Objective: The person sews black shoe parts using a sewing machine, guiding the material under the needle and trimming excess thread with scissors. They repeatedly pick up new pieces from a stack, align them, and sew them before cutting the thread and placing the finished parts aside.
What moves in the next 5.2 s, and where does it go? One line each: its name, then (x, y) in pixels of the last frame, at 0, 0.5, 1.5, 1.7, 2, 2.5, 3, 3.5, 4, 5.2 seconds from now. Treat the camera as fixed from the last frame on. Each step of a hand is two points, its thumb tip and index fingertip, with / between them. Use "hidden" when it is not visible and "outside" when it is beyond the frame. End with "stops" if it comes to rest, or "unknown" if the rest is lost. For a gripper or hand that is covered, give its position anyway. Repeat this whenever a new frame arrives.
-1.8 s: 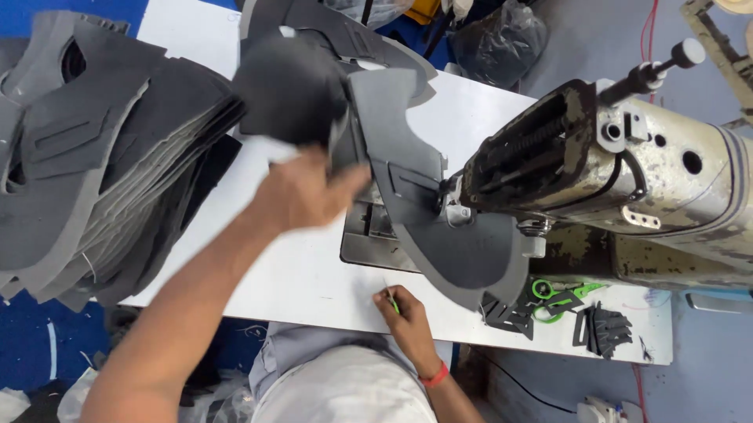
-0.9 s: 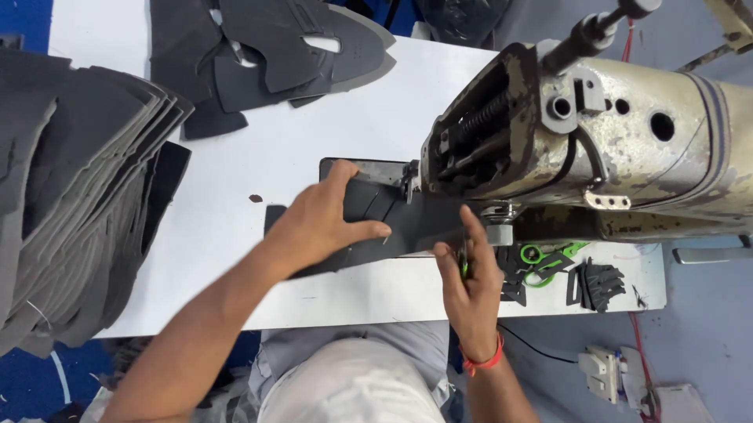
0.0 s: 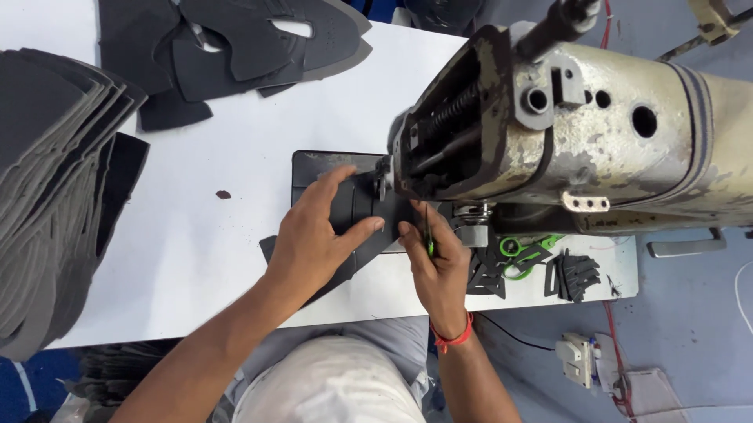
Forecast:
green-handled thread snips: (429, 241) (423, 215) (437, 252) (433, 251) (429, 253) (432, 223) (429, 240) (426, 257) (423, 274) (434, 220)
black shoe upper: (362, 217) (355, 188) (334, 254) (343, 261) (344, 251) (345, 234) (329, 217) (358, 147) (370, 196) (355, 170)
left hand: (380, 224)/(350, 170) (361, 190)/(346, 137) (354, 233)/(335, 185) (360, 243)/(344, 188) (358, 228)/(345, 176) (363, 202)/(348, 147) (366, 169)/(371, 123) (373, 216)/(358, 201) (357, 207)/(352, 209) (350, 199)/(348, 144)
right hand: (405, 225)/(415, 198) (402, 206)/(401, 195) (406, 240)/(423, 201) (405, 242)/(418, 207) (401, 240)/(412, 207) (411, 209)/(408, 201) (438, 194)/(440, 177) (447, 219)/(454, 207) (391, 266)/(398, 253) (416, 204)/(408, 210)

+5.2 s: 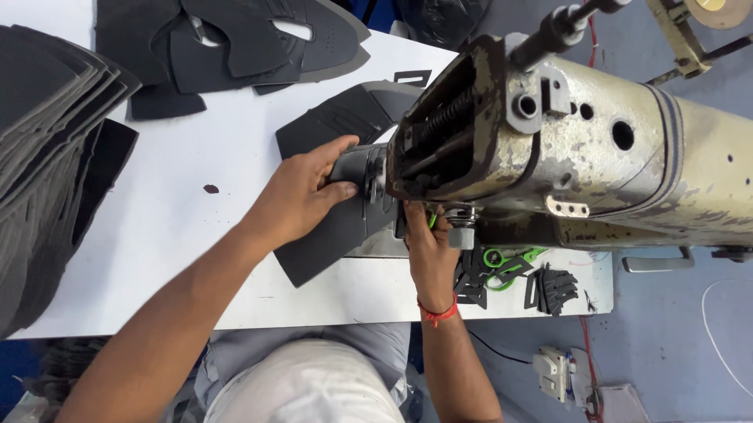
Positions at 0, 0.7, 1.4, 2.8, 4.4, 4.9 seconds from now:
green-handled thread snips: (431, 219) (445, 219) hidden (492, 273) (390, 302) (393, 308)
black shoe upper: (353, 170) (384, 105) (343, 160) stops
small black slotted patch: (412, 78) hidden hidden (461, 275) (357, 294) (361, 300)
left hand: (353, 190)/(355, 138) (342, 159)/(334, 127) (281, 260)/(279, 256) (289, 267)/(280, 268) (37, 291)/(52, 247) unknown
right hand: (415, 202)/(407, 208) (431, 206)/(426, 208) (410, 119)/(417, 114) (467, 270)/(462, 266) (364, 306)/(366, 302) (365, 310)/(367, 302)

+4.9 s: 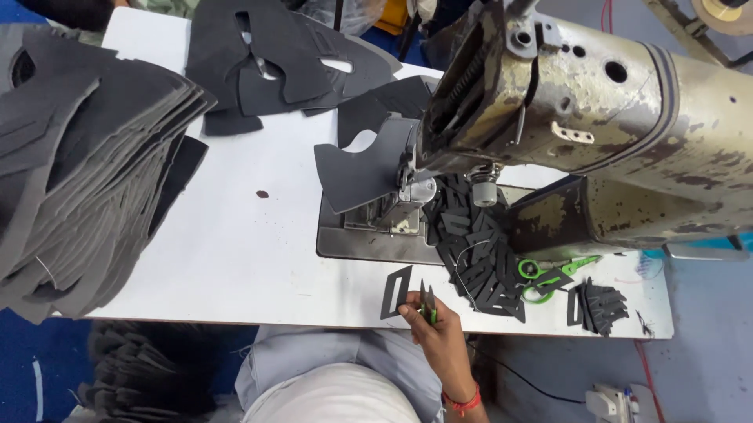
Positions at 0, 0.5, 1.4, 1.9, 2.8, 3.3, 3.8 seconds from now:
green-handled thread snips: (428, 305) (485, 298) (508, 348) (448, 334) (461, 313) (446, 324) (444, 321)
small black slotted patch: (397, 291) (447, 281) (473, 315) (406, 306) (402, 299) stops
right hand: (401, 306)/(402, 301) (452, 294)/(454, 286) (476, 339)/(487, 322) (419, 328)/(426, 308) (434, 312)/(428, 303) (422, 321)/(418, 302) (417, 317)/(414, 296)

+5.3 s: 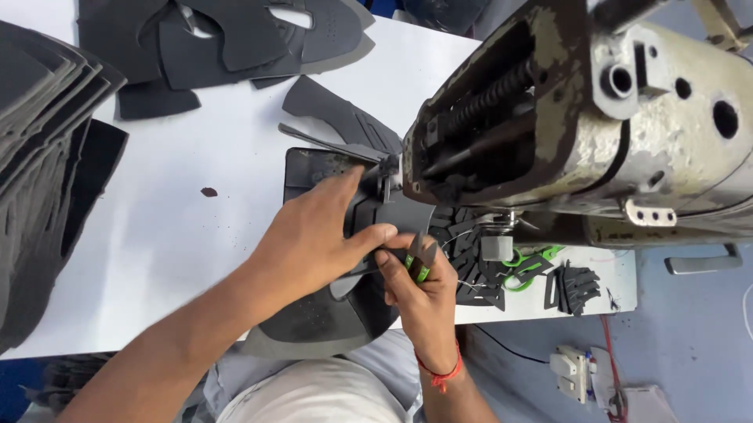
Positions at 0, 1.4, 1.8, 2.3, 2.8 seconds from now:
green-handled thread snips: (419, 260) (540, 323) (413, 394) (397, 359) (385, 331)
black shoe upper: (341, 129) (341, 129) (341, 129) (290, 121) (284, 184)
black shoe upper: (365, 264) (366, 212) (371, 211) (380, 216) (380, 216)
small black slotted patch: (367, 217) (350, 181) (355, 166) (365, 183) (365, 183)
left hand: (381, 223)/(356, 171) (370, 210)/(354, 157) (362, 188)/(340, 154) (275, 121)/(283, 113) (297, 135)/(336, 146)
right hand: (383, 257)/(386, 241) (512, 287)/(530, 282) (389, 386)/(391, 376) (366, 362)/(367, 349) (361, 331)/(358, 334)

